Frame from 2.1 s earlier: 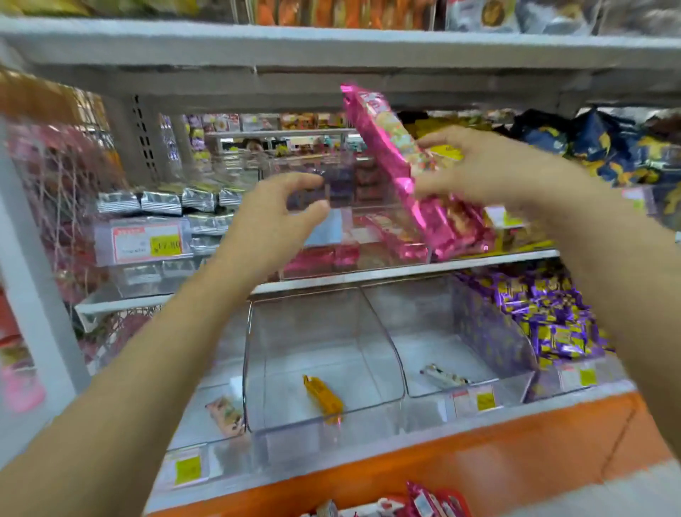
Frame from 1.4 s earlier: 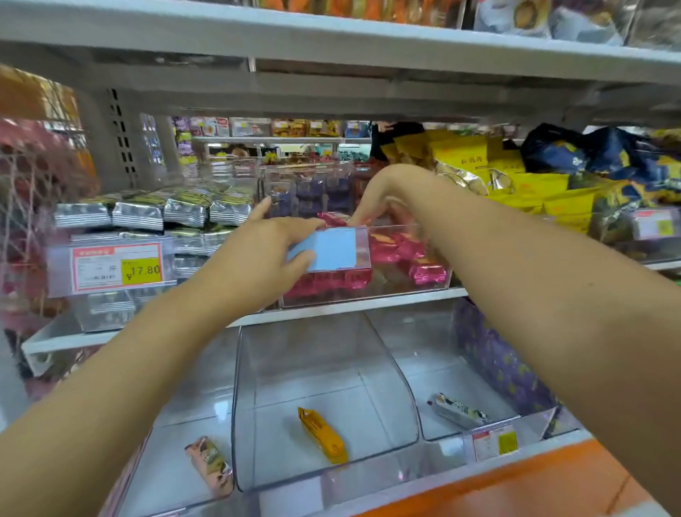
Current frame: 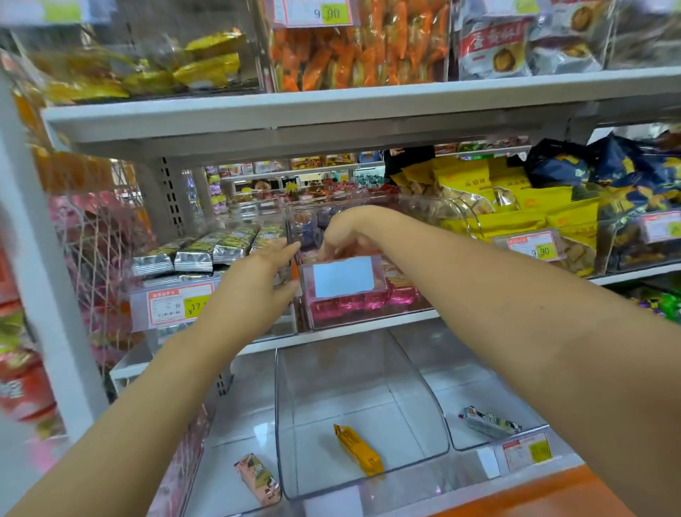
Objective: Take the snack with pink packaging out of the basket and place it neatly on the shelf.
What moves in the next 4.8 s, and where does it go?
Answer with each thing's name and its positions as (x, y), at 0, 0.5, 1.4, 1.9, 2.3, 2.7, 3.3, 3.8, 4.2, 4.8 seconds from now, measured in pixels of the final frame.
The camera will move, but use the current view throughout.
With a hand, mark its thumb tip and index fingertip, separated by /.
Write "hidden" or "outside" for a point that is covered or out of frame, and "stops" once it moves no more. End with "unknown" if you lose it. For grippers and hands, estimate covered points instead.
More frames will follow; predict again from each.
pink snack pack: hidden outside outside outside outside outside outside (527, 411) (439, 222) (349, 258)
pink snack pack: hidden outside outside outside outside outside outside (489, 330) (453, 201) (371, 249)
left hand: (299, 274)/(300, 230) (334, 380)/(304, 431) outside outside outside outside outside (390, 353)/(397, 329) (321, 277)/(332, 247) (317, 287)/(331, 256)
right hand: (324, 257)/(323, 261) (344, 314)/(382, 330) outside outside outside outside outside (482, 387)/(492, 306) (412, 207)/(425, 211) (334, 251)/(353, 252)

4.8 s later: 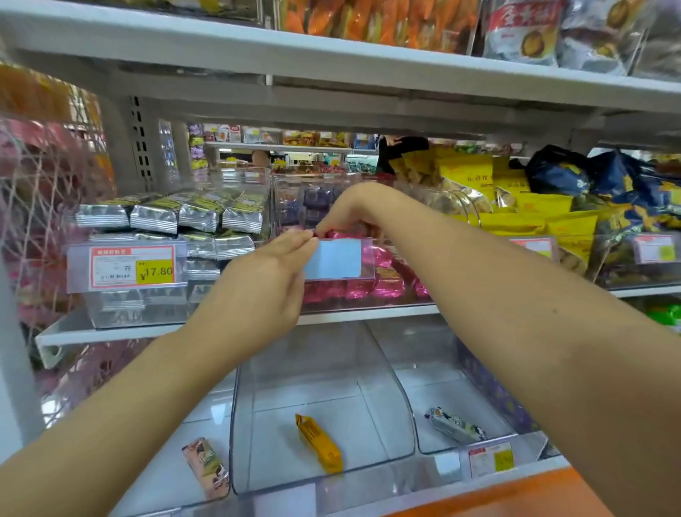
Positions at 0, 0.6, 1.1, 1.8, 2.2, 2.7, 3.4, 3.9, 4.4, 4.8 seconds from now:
pink snack pack: outside outside outside outside outside outside outside outside (437, 488) (474, 249)
pink snack pack: outside outside outside outside outside outside outside outside (474, 458) (490, 241)
left hand: (296, 266)/(316, 234) (303, 266)/(319, 219) (308, 281)/(316, 236) outside outside outside outside outside (424, 497)/(432, 458) (330, 258)/(333, 226)
right hand: (320, 231)/(341, 234) (376, 240)/(388, 236) (374, 219)/(382, 235) outside outside outside outside outside outside/(458, 418) (457, 243)/(447, 222)

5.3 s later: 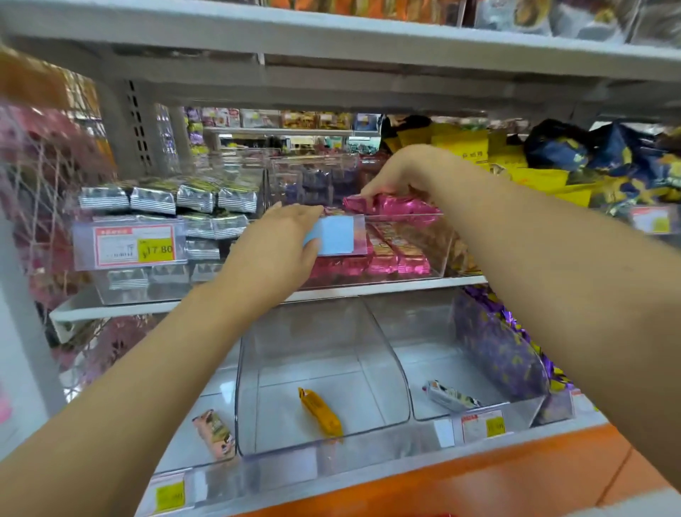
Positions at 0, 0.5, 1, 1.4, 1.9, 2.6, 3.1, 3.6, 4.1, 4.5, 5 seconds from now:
pink snack pack: (385, 206) (385, 237) stops
pink snack pack: (411, 206) (412, 235) stops
pink snack pack: outside outside outside outside outside outside outside outside outside outside (357, 459)
pink snack pack: hidden hidden outside outside outside outside outside outside outside (426, 474) (392, 402)
left hand: (314, 232)/(321, 196) (315, 232)/(322, 192) (357, 377)/(328, 416) outside outside outside outside outside outside outside/(398, 464) (367, 450)/(361, 379)
right hand: (364, 196)/(383, 188) (370, 218)/(388, 216) (419, 273)/(461, 303) outside outside outside outside outside outside outside/(449, 451) (383, 420)/(379, 375)

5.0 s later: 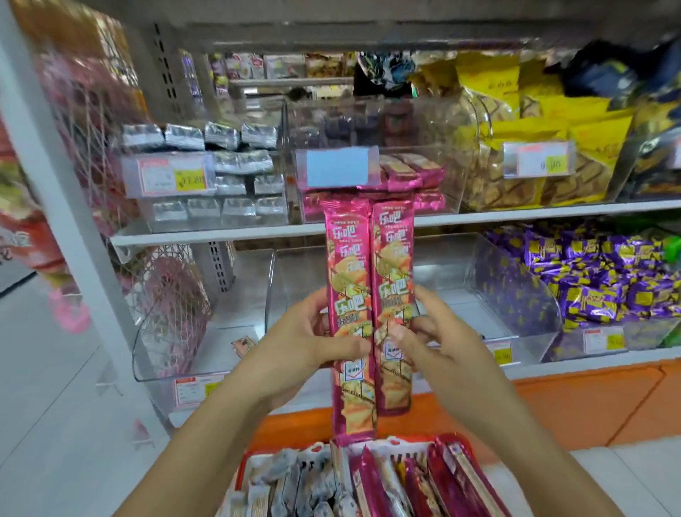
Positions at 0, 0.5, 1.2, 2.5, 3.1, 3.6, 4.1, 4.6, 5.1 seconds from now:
pink snack pack: (351, 318) (327, 199) (332, 120) hidden hidden hidden hidden hidden hidden
pink snack pack: (394, 307) (360, 169) (365, 118) hidden hidden hidden hidden hidden hidden
pink snack pack: (369, 485) (369, 485) (369, 485) (369, 485) outside (401, 516) outside (452, 474) (421, 316)
pink snack pack: (419, 488) (419, 488) (419, 488) (419, 488) outside outside (455, 489) (484, 453) (472, 296)
left hand: (372, 348)/(370, 294) (354, 216)/(353, 184) (283, 145)/(285, 112) (348, 510)/(331, 511) (402, 506)/outside (373, 466)/(378, 490) (413, 493)/(416, 476) (425, 444)/(430, 424) (429, 332)/(423, 306)
right hand: (387, 325)/(384, 286) (307, 247)/(372, 119) (316, 116)/(329, 121) (415, 466)/(428, 466) outside/(434, 489) outside/(434, 499) (423, 510)/(432, 466) (449, 481)/(454, 474) (417, 374)/(454, 357)

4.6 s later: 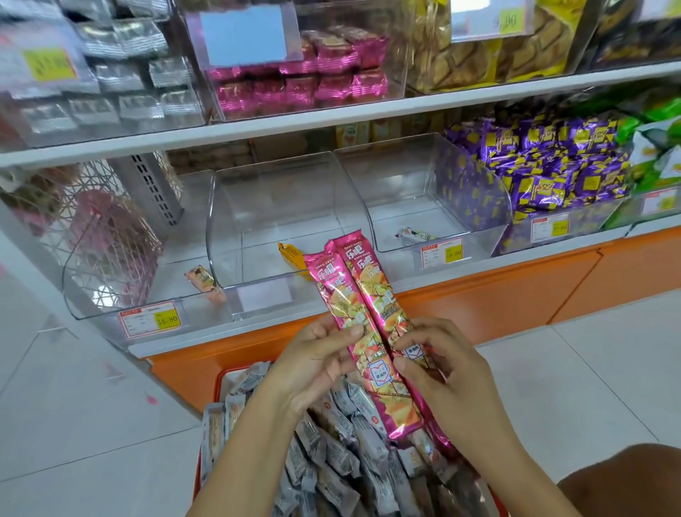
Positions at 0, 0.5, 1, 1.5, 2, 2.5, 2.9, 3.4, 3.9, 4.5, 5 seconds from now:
pink snack pack: (364, 346) (332, 204) outside (303, 1) (299, 11) hidden hidden hidden hidden hidden hidden
pink snack pack: (389, 320) (362, 171) outside outside (325, 4) hidden hidden hidden hidden hidden hidden
pink snack pack: (422, 402) (422, 402) (422, 402) (422, 402) (422, 402) (422, 402) (419, 393) (398, 404) (393, 406) (364, 383) (382, 365)
pink snack pack: (444, 385) (444, 385) (444, 385) (444, 385) (444, 385) (444, 385) (433, 374) (436, 417) (435, 419) (434, 428) (409, 347)
left hand: (371, 335)/(376, 318) (360, 223)/(359, 200) (206, 14)/outside (203, 35)/(230, 5) (225, 54)/outside (336, 287)/(311, 305) (376, 397)/(377, 390) (386, 403)/(382, 409) (411, 403)/(391, 401) (363, 376)/(379, 380) (371, 347)/(396, 351)
right hand: (393, 362)/(395, 355) (353, 269)/(386, 245) outside outside outside (368, 261)/(385, 262) (422, 394)/(444, 374) (413, 397)/(410, 395) (428, 407)/(432, 410) (422, 426)/(432, 414) (400, 357)/(416, 339)

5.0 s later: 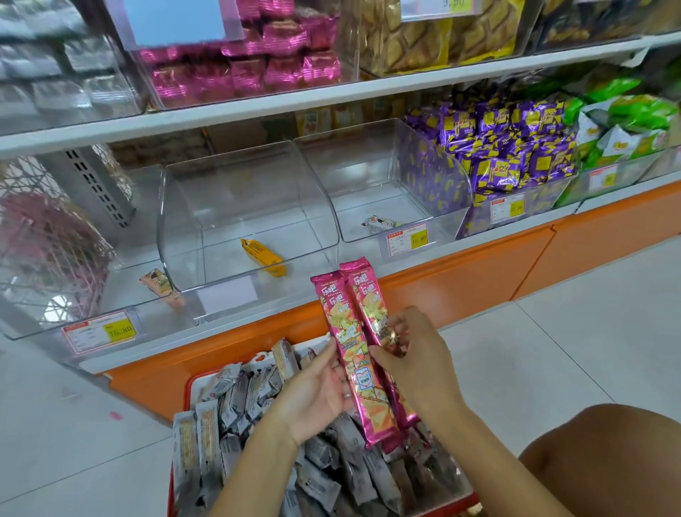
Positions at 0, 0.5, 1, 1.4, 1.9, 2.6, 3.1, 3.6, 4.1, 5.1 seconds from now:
pink snack pack: (354, 357) (359, 262) outside outside outside outside outside outside hidden hidden
pink snack pack: (380, 336) (391, 244) outside outside outside outside outside outside hidden hidden
pink snack pack: (371, 399) (371, 399) (371, 399) (371, 399) (371, 399) (371, 399) (371, 399) (371, 399) (369, 396) (331, 414)
left hand: (342, 340)/(368, 341) (362, 272)/(379, 269) outside (160, 21)/outside (162, 25)/outside (109, 25)/outside (151, 109)/(161, 117) (278, 376)/(276, 367) (281, 415)/(279, 414) (289, 406)/(281, 411)
right hand: (372, 347)/(387, 328) (365, 311)/(383, 248) outside outside outside outside outside (341, 350)/(367, 350) (360, 416)/(379, 404) (329, 425)/(349, 422)

